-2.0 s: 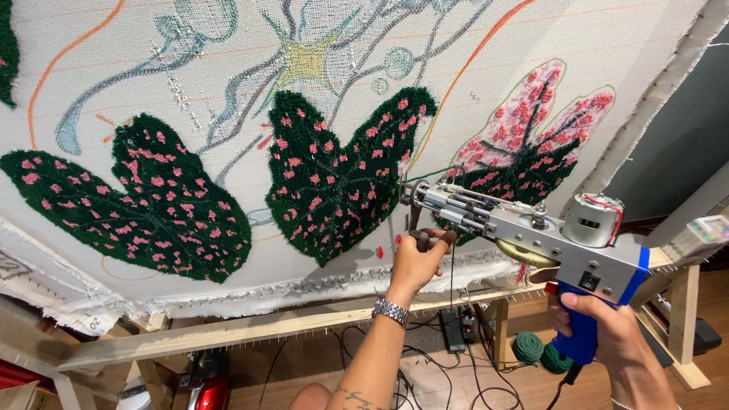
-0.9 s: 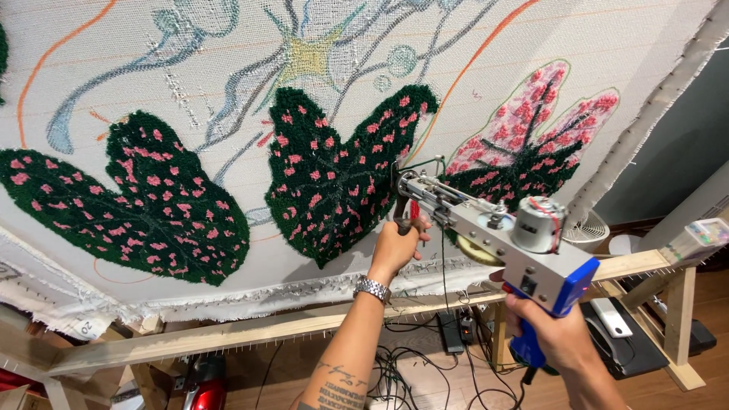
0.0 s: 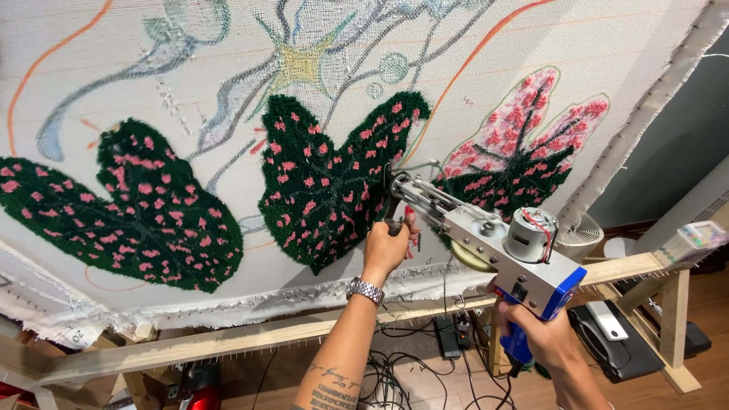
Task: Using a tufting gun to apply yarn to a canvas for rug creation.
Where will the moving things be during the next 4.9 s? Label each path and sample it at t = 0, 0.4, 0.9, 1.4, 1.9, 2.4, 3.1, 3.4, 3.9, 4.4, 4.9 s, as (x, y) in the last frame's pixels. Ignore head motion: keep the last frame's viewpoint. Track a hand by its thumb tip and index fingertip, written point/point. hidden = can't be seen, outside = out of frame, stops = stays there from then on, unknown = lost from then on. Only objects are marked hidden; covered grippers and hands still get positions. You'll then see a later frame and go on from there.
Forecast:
silver and blue tufting gun: (494, 245) (511, 245) (549, 254) (558, 259) (568, 251) (563, 251) (570, 249) (563, 253) (565, 248) (542, 243) (529, 235)
green yarn strand: (444, 268) (454, 263) (483, 265) (474, 272) (470, 269) (467, 272) (473, 270) (473, 272) (471, 274) (462, 272) (455, 266)
left hand: (412, 217)/(414, 226) (423, 220)/(430, 226) (465, 234)/(467, 237) (470, 236)/(476, 244) (481, 243)/(478, 246) (466, 243)/(478, 246) (475, 248)/(485, 244) (472, 249)/(483, 246) (467, 246)/(484, 247) (467, 240)/(473, 244) (459, 228)/(466, 237)
right hand: (503, 306)/(497, 298) (524, 310)/(520, 302) (586, 323)/(568, 308) (595, 331)/(581, 302) (611, 321)/(593, 297) (612, 321)/(578, 292) (615, 316)/(585, 290) (609, 320)/(574, 302) (615, 317)/(574, 299) (586, 309)/(568, 298) (567, 302)/(545, 291)

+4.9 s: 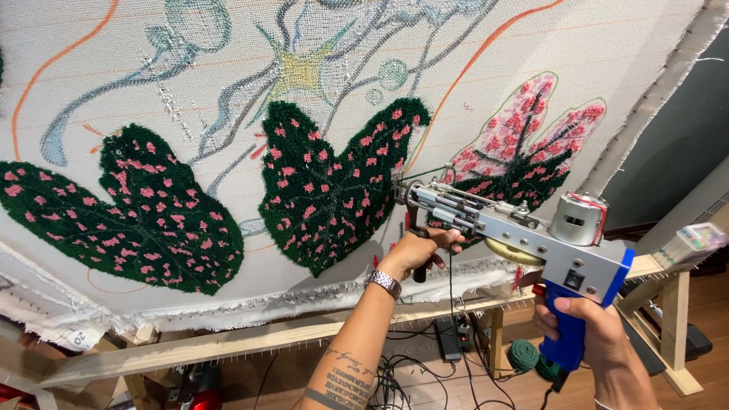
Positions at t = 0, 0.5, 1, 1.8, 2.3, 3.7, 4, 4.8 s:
silver and blue tufting gun: (524, 237) (501, 236) (504, 231) (521, 232) (566, 243) (579, 239) (576, 239) (569, 241)
green yarn strand: (451, 268) (440, 260) (482, 268) (483, 260) (466, 264) (475, 266) stops
left hand: (455, 231)/(462, 239) (441, 222)/(444, 230) (438, 215)/(444, 224) (443, 219)/(452, 214) (471, 227)/(485, 226) (479, 229)/(492, 236) (477, 238)/(484, 242) (470, 242)/(486, 238)
right hand: (561, 302)/(540, 292) (530, 300)/(503, 283) (534, 294)/(509, 277) (556, 297)/(536, 278) (615, 313)/(586, 282) (634, 309)/(585, 277) (628, 306)/(580, 280) (624, 311)/(570, 282)

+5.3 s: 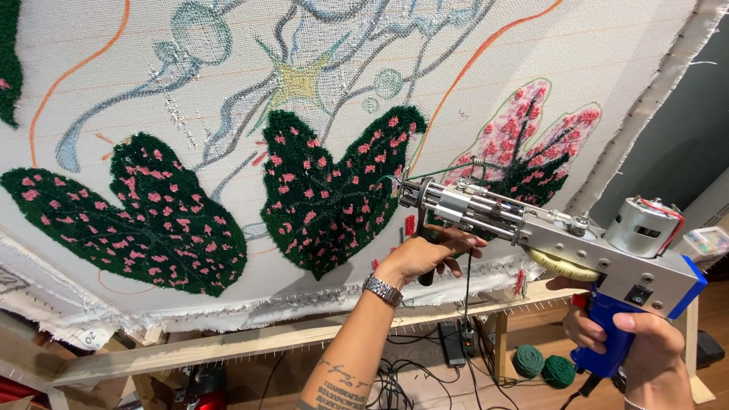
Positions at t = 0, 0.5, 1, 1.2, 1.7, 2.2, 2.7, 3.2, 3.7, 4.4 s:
silver and blue tufting gun: (566, 246) (587, 257) (598, 270) (603, 271) (577, 250) (574, 249) (580, 253) (588, 255) (586, 256) (544, 230)
green yarn strand: (468, 271) (477, 273) (483, 279) (486, 280) (476, 279) (465, 281) (459, 290) (464, 292) (449, 301) (444, 288)
left hand: (471, 241)/(483, 246) (430, 222)/(446, 231) (383, 173)/(415, 173) (396, 188)/(432, 195) (472, 258)/(479, 241) (468, 245)/(474, 255) (465, 262)/(469, 266) (475, 268)/(483, 266) (459, 274)/(459, 277) (443, 247)/(457, 238)
right hand: (622, 317)/(574, 286) (646, 325)/(611, 293) (660, 337)/(627, 302) (661, 341)/(598, 307) (640, 322)/(580, 298) (638, 315)/(584, 298) (643, 323)/(587, 297) (645, 316)/(615, 259) (650, 317)/(612, 278) (653, 285)/(588, 245)

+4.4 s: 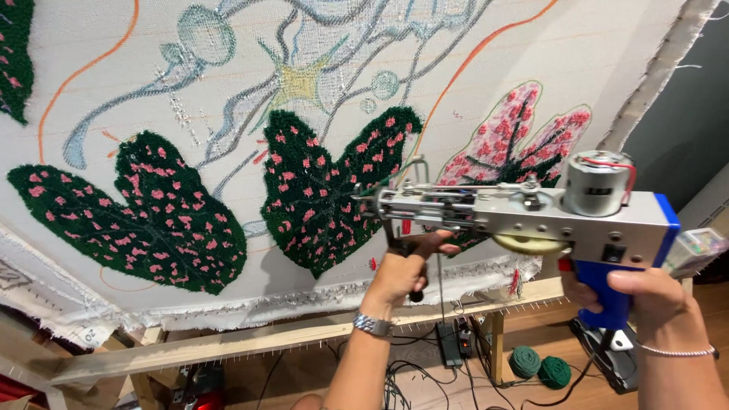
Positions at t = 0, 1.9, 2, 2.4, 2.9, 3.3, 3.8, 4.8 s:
silver and blue tufting gun: (533, 223) (304, 205) (301, 209) (298, 206) (299, 208) (309, 218) (338, 200) (631, 213)
green yarn strand: (440, 279) hidden (445, 102) (427, 249) (405, 183) (412, 170) (306, 299) (482, 279)
left hand: (439, 241)/(452, 234) (252, 233)/(268, 234) (248, 236)/(265, 237) (243, 236)/(260, 233) (245, 242)/(263, 241) (255, 245)/(264, 247) (280, 234)/(294, 230) (518, 230)/(500, 205)

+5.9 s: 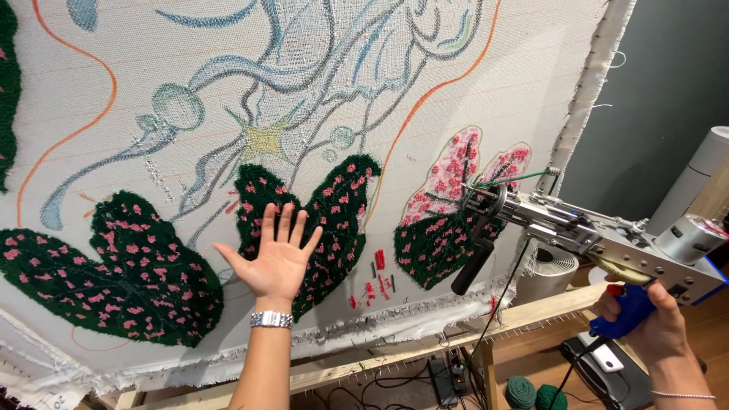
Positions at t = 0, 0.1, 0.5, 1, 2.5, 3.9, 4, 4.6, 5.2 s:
silver and blue tufting gun: (621, 251) (614, 251) (559, 244) (519, 242) (482, 272) (459, 267) (460, 265) (468, 266) (499, 266)
green yarn strand: (509, 285) (509, 283) (470, 290) (424, 306) (408, 326) (398, 299) (398, 304) (410, 301) (419, 309)
left hand: (209, 244)/(271, 205) (218, 240)/(280, 199) (400, 259)/(396, 222) (436, 259)/(441, 248) (414, 282)/(413, 288) (390, 268)/(383, 289) (391, 267)/(381, 289) (402, 270)/(403, 264) (425, 271)/(435, 272)
right hand: (651, 288)/(616, 279) (647, 286)/(612, 279) (593, 274)/(559, 267) (553, 279)/(531, 278) (502, 308)/(508, 318) (471, 311)/(474, 315) (471, 308)/(475, 313) (483, 308)/(486, 316) (528, 306)/(523, 310)

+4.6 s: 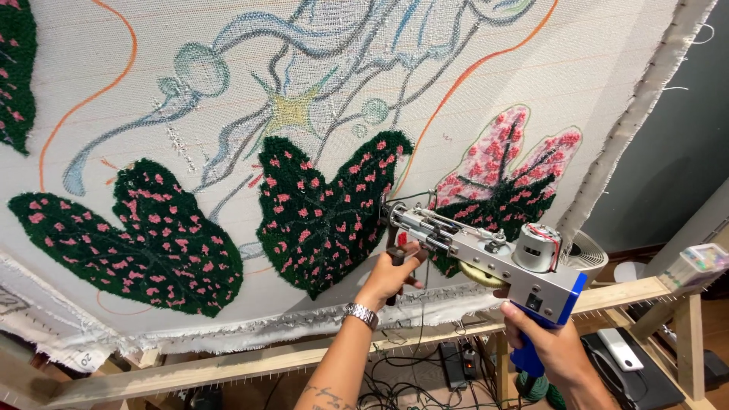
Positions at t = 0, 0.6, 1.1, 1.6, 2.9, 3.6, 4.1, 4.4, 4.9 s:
silver and blue tufting gun: (492, 260) (528, 263) (515, 268) (506, 265) (486, 256) (491, 248) (496, 244) (503, 250) (491, 242)
green yarn strand: (425, 290) (435, 301) (428, 318) (429, 314) (419, 294) (433, 298) (433, 293) (441, 287) (425, 284)
left hand: (418, 256)/(419, 250) (445, 261)/(454, 263) (435, 281)/(446, 283) (435, 275)/(443, 276) (422, 255)/(423, 253) (427, 246)/(421, 250) (425, 239)/(426, 237) (433, 244)/(421, 233) (428, 235)/(420, 229)
right hand: (507, 307)/(508, 315) (556, 310)/(549, 312) (541, 312)/(538, 319) (527, 309)/(527, 314) (498, 305)/(499, 309) (505, 295)/(508, 302) (510, 294)/(511, 297) (519, 297)/(516, 301) (502, 291)/(503, 296)

